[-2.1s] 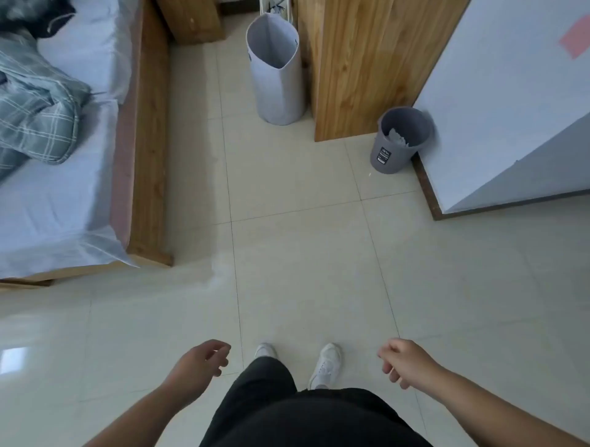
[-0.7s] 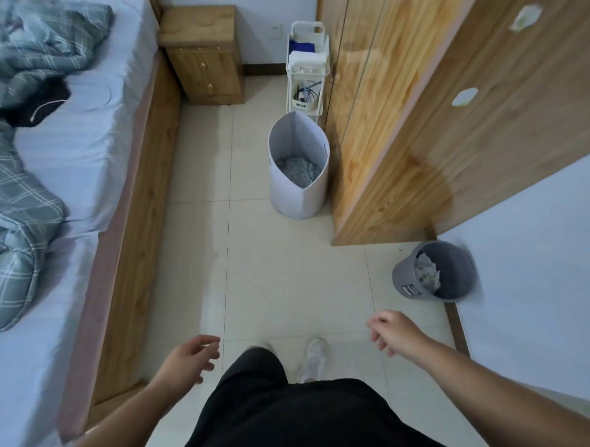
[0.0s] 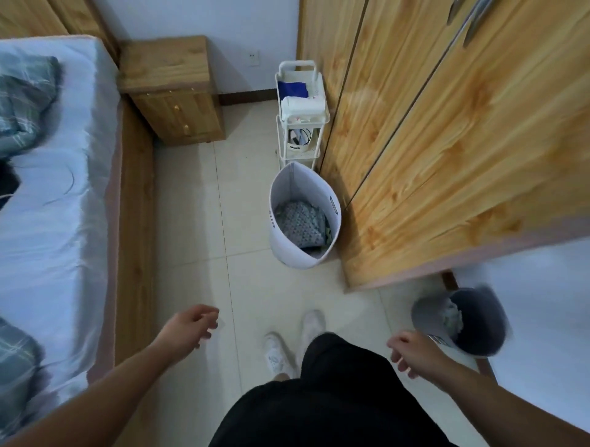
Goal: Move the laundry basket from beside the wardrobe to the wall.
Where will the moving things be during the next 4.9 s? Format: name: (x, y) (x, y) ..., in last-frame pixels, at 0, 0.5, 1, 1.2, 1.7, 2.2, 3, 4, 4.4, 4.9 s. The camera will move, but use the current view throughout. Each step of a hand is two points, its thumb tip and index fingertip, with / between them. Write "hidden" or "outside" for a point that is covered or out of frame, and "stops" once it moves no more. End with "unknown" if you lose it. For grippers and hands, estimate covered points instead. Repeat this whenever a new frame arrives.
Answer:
light gray fabric laundry basket: (304, 216) (304, 216) (304, 216) (305, 216) (302, 213) (287, 213) (306, 290) outside outside outside
left hand: (212, 315)/(218, 314) (235, 230)/(240, 233) (276, 215)/(268, 214) (282, 214)/(273, 218) (254, 215)/(257, 218) (226, 191)/(233, 193) (276, 219)/(283, 226) outside outside outside
right hand: (395, 346)/(393, 355) (355, 241)/(352, 247) (336, 213)/(334, 216) (333, 216)/(336, 217) (346, 219)/(346, 220) (352, 224)/(352, 228) (318, 381)/(304, 380) outside outside outside

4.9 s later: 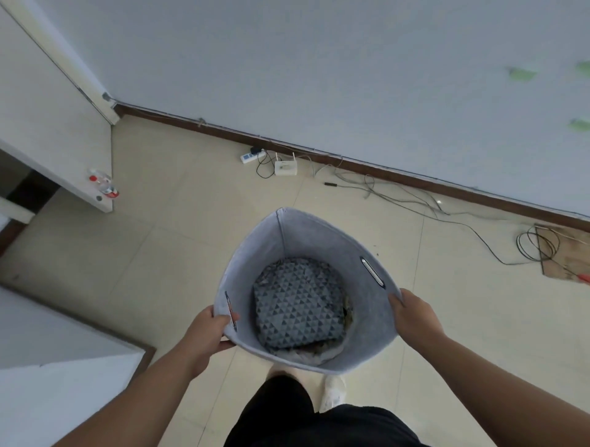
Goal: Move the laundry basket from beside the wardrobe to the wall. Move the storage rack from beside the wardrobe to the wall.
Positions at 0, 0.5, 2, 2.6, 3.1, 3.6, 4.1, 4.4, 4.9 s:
light gray fabric laundry basket: (305, 293) (293, 204) (281, 174) (280, 180) (280, 180) (280, 180) hidden hidden hidden
left hand: (225, 321)/(234, 316) (221, 202)/(227, 201) (250, 164)/(252, 167) (199, 136)/(207, 138) (218, 200)/(224, 194) (328, 292)/(326, 284) (350, 371)/(345, 361) (351, 443)/(344, 430) outside
right hand: (395, 296)/(392, 310) (359, 195)/(357, 205) (310, 163)/(310, 167) (282, 115)/(280, 120) (248, 125)/(254, 128) (236, 194)/(242, 192) (223, 282)/(230, 280) (179, 390)/(188, 383) outside

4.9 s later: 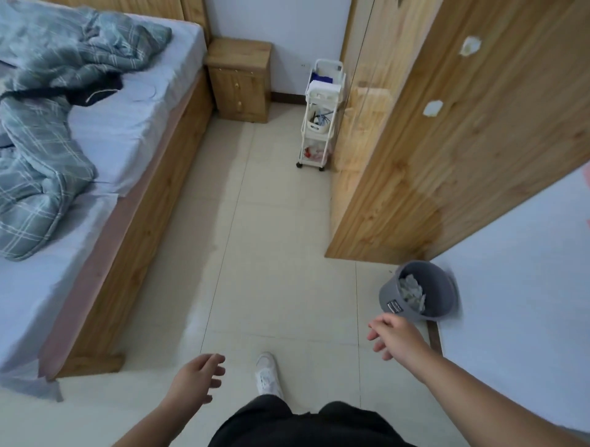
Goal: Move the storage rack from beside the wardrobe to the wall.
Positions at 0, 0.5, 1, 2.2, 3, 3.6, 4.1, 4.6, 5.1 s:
white tiered storage rack: (320, 113) (320, 113) (320, 113) (320, 113) (320, 113) (322, 117) (315, 101) (305, 101) (279, 130)
blue cloth: (322, 78) (322, 78) (322, 78) (322, 78) (322, 78) (320, 79) (316, 56) (309, 49) (285, 77)
left hand: (219, 361)/(225, 366) (233, 199)/(240, 203) (221, 166)/(227, 169) (258, 40)/(259, 45) (315, 43)/(318, 49) (322, 70)/(326, 74) (319, 46)/(320, 47) (316, 38)/(317, 40) (298, 65)/(299, 64)
right hand: (375, 326)/(372, 332) (378, 258)/(376, 264) (322, 136)/(319, 140) (332, 54)/(329, 56) (322, 75)/(319, 76) (320, 90)/(322, 94) (310, 70)/(309, 72) (289, 61)/(289, 64) (246, 87)/(244, 91)

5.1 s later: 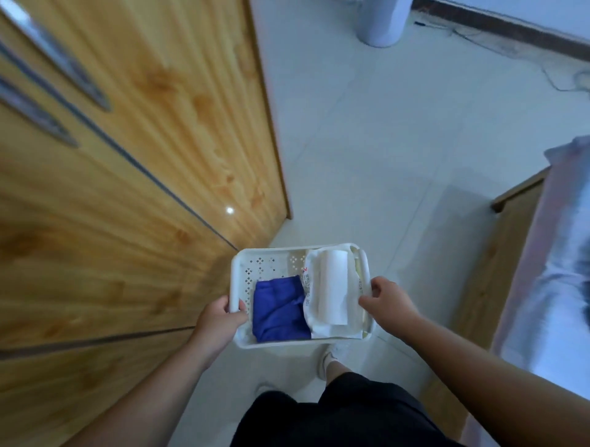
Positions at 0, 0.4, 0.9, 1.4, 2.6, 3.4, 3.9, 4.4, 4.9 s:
white tiered storage rack: (301, 296) (363, 227) (420, 144) (461, 74) outside outside outside stops
blue cloth: (280, 309) (342, 229) (399, 138) (444, 68) outside outside outside stops
left hand: (244, 319)/(243, 315) (312, 219)/(314, 215) (378, 115)/(380, 111) (433, 38)/(433, 36) outside outside outside outside outside
right hand: (363, 300)/(366, 299) (429, 236)/(429, 237) (480, 143)/(484, 144) (529, 56)/(528, 60) outside outside outside outside outside

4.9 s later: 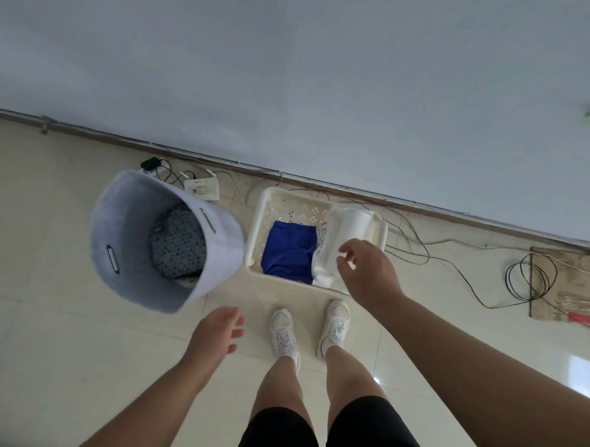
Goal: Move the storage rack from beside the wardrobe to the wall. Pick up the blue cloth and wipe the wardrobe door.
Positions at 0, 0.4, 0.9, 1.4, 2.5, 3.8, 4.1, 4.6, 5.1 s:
blue cloth: (289, 251) (289, 251) (286, 259) (309, 264) (245, 446) outside outside outside outside
left hand: (236, 312)/(242, 316) (236, 350)/(241, 354) (239, 343)/(245, 346) (215, 356)/(226, 361) outside outside outside outside outside
right hand: (341, 256)/(340, 251) (285, 244)/(284, 222) (291, 244)/(289, 239) (326, 269)/(321, 266) outside outside outside outside unknown

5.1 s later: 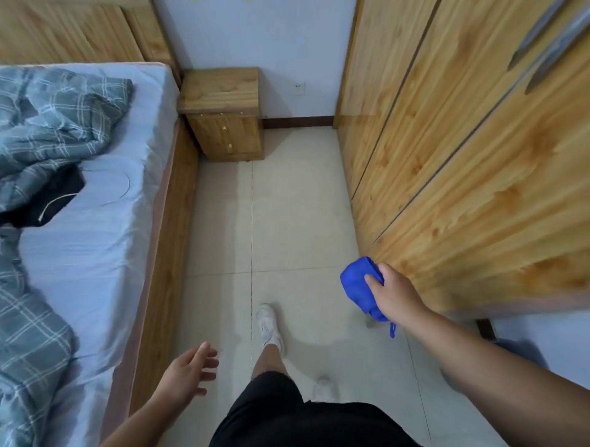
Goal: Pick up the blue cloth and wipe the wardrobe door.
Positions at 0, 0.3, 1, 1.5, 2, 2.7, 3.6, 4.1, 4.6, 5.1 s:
blue cloth: (363, 287) (344, 233) (335, 129) (330, 59) (340, 61) (353, 20) outside outside outside outside
left hand: (206, 343)/(217, 357) (202, 243)/(210, 256) (230, 114)/(236, 124) (244, 68)/(246, 76) (288, 35)/(288, 40) (327, 1)/(328, 1) outside outside outside outside
right hand: (370, 275)/(373, 285) (352, 223)/(351, 230) (339, 123)/(339, 128) (337, 53)/(334, 55) (348, 57)/(346, 60) (362, 18)/(358, 19) outside outside unknown

